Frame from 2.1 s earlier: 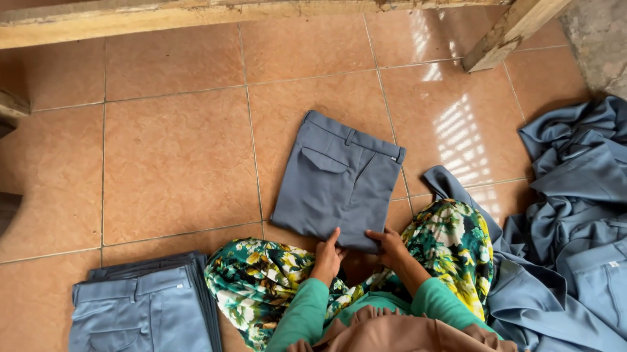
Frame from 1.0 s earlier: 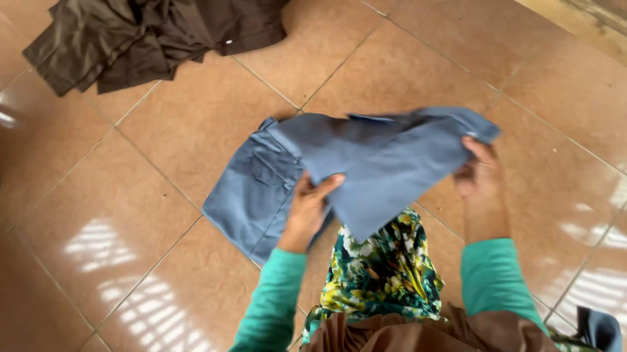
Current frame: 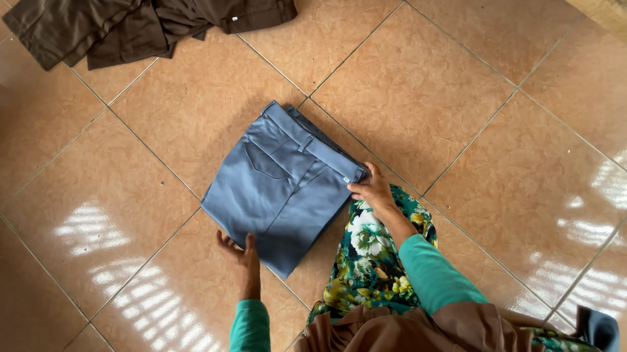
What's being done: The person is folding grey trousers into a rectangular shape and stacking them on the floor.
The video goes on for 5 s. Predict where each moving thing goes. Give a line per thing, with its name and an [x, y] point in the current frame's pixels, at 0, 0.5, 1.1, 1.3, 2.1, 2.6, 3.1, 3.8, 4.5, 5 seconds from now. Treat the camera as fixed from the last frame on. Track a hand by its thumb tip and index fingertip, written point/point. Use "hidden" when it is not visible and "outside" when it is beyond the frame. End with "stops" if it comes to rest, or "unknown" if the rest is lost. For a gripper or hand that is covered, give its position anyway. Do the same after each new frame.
left hand: [255, 234]/[219, 231] [330, 187]/[316, 165] [430, 189]/[426, 169] [447, 203]/[443, 181] [554, 291]/[566, 268] outside outside outside outside outside
right hand: [347, 186]/[367, 163] [348, 184]/[356, 159] [430, 194]/[452, 176] [446, 205]/[468, 189] [576, 301]/[603, 301] outside outside outside outside outside

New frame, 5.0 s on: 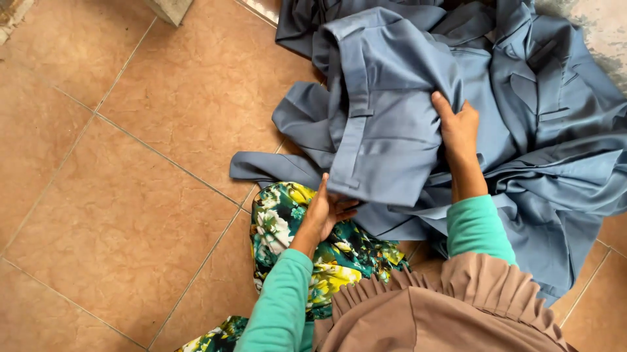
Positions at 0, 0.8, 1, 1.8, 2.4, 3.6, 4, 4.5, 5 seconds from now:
grey trousers: [387, 127] [375, 114] [379, 127] [301, 160] [286, 168] [285, 191] [235, 208] [198, 256] [189, 256]
left hand: [324, 174]/[332, 176] [336, 190]/[328, 172] [338, 178]/[334, 172] [246, 169]/[237, 167] [230, 200]/[210, 199] [157, 237]/[185, 237] [124, 307]/[158, 302] outside [165, 326]/[191, 320]
right hand: [435, 95]/[441, 103] [397, 163]/[390, 153] [434, 145]/[428, 136] [327, 129]/[320, 123] [246, 126]/[255, 122] [243, 246]/[216, 235] [232, 267]/[204, 258] [209, 312]/[184, 309] [225, 306]/[197, 305]

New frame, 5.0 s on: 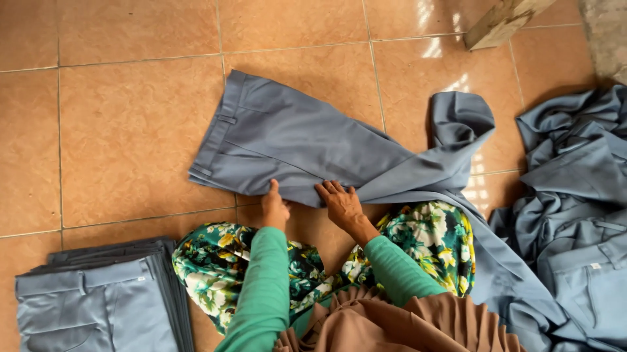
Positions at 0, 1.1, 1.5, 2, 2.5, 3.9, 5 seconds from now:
grey trousers: [343, 152] [294, 165] [285, 167] [258, 160] [259, 155] [262, 166] [262, 158]
left hand: [272, 174]/[273, 191] [315, 185]/[330, 199] [230, 167]/[251, 179] [216, 189]/[218, 193] [235, 191]/[232, 172] [247, 208]/[253, 194] [204, 151]/[211, 151]
right hand: [333, 204]/[316, 184] [345, 201]/[338, 196] [371, 193]/[368, 186] [368, 194]/[367, 184] [379, 137]/[377, 124] [390, 194]/[400, 182] [419, 154]/[419, 146]

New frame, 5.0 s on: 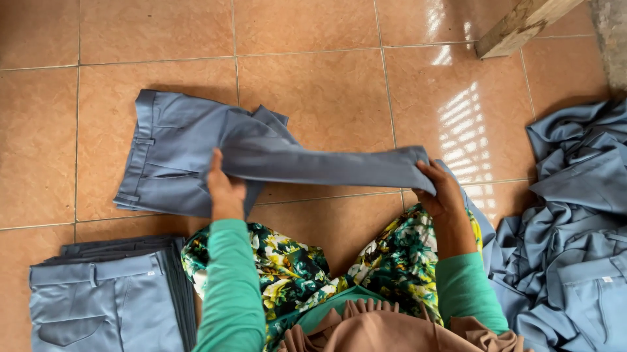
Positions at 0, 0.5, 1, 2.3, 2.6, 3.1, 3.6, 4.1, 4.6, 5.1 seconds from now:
grey trousers: [269, 158] [260, 161] [273, 155] [285, 135] [281, 139] [268, 140] [268, 140] [268, 140] [265, 145] [261, 156]
left hand: [213, 151]/[220, 151] [194, 189]/[195, 197] [263, 147]/[270, 142] [252, 103]/[245, 107] [260, 100]/[251, 104] [310, 119]/[310, 101] [292, 144]/[287, 125] [340, 150]/[335, 129] [293, 154]/[284, 137] [286, 164]/[277, 148]
right hand: [422, 161]/[422, 154] [392, 191]/[396, 182] [395, 167]/[398, 151] [410, 172]/[414, 164] [402, 175]/[407, 167] [400, 166]/[418, 149] [368, 160]/[375, 141] [355, 151]/[360, 133] [369, 147]/[370, 129] [333, 158]/[337, 136]

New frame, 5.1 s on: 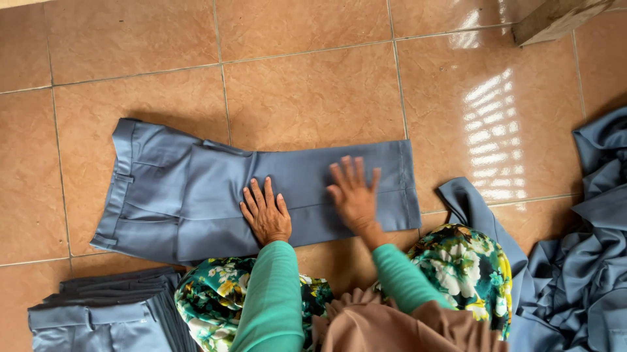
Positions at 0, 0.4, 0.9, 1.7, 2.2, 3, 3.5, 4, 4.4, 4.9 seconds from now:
grey trousers: [250, 196] [242, 197] [242, 197] [247, 197] [257, 202] [298, 220] [271, 209] [264, 196] [267, 189] [286, 185]
left hand: [280, 196]/[268, 179] [278, 196]/[266, 178] [277, 196]/[266, 179] [280, 197]/[268, 180] [294, 212]/[284, 195] [409, 227]/[403, 206] [293, 213]/[305, 204] [298, 211]/[288, 194] [285, 208]/[274, 191] [310, 200]/[301, 181]
right hand: [329, 188]/[332, 165] [365, 181]/[368, 161] [318, 196]/[317, 176] [388, 194]/[412, 174] [400, 197]/[412, 190] [474, 248]/[474, 231] [333, 220]/[344, 207] [356, 225]/[355, 214] [351, 224]/[356, 202] [373, 182]/[374, 163]

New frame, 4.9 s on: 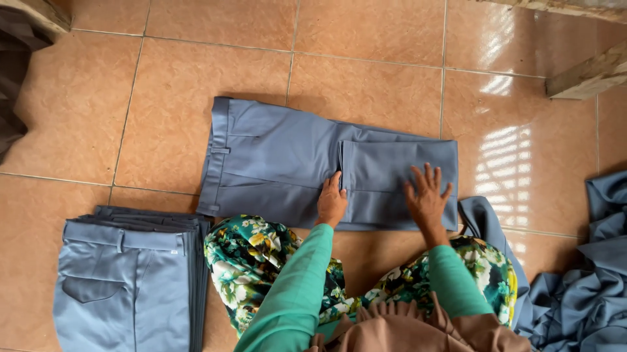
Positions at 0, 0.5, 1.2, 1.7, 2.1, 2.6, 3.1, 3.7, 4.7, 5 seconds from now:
grey trousers: [325, 171] [338, 169] [336, 176] [340, 171] [340, 171] [346, 169] [334, 168] [331, 168] [365, 178] [356, 182]
left hand: [343, 191]/[338, 172] [334, 163]/[335, 152] [318, 117]/[314, 118] [361, 186]/[358, 163] [302, 167]/[306, 158] [232, 180]/[223, 178] [247, 168]/[233, 157] [350, 214]/[349, 189] [377, 183]/[379, 179] [309, 173]/[309, 186]
right hand: [407, 186]/[412, 168] [366, 188]/[374, 168] [367, 188]/[375, 167] [369, 189]/[377, 169] [368, 189]/[376, 170] [370, 189]/[378, 171] [376, 185]/[379, 170] [448, 199]/[459, 197] [422, 198]/[429, 199] [333, 205]/[337, 190]

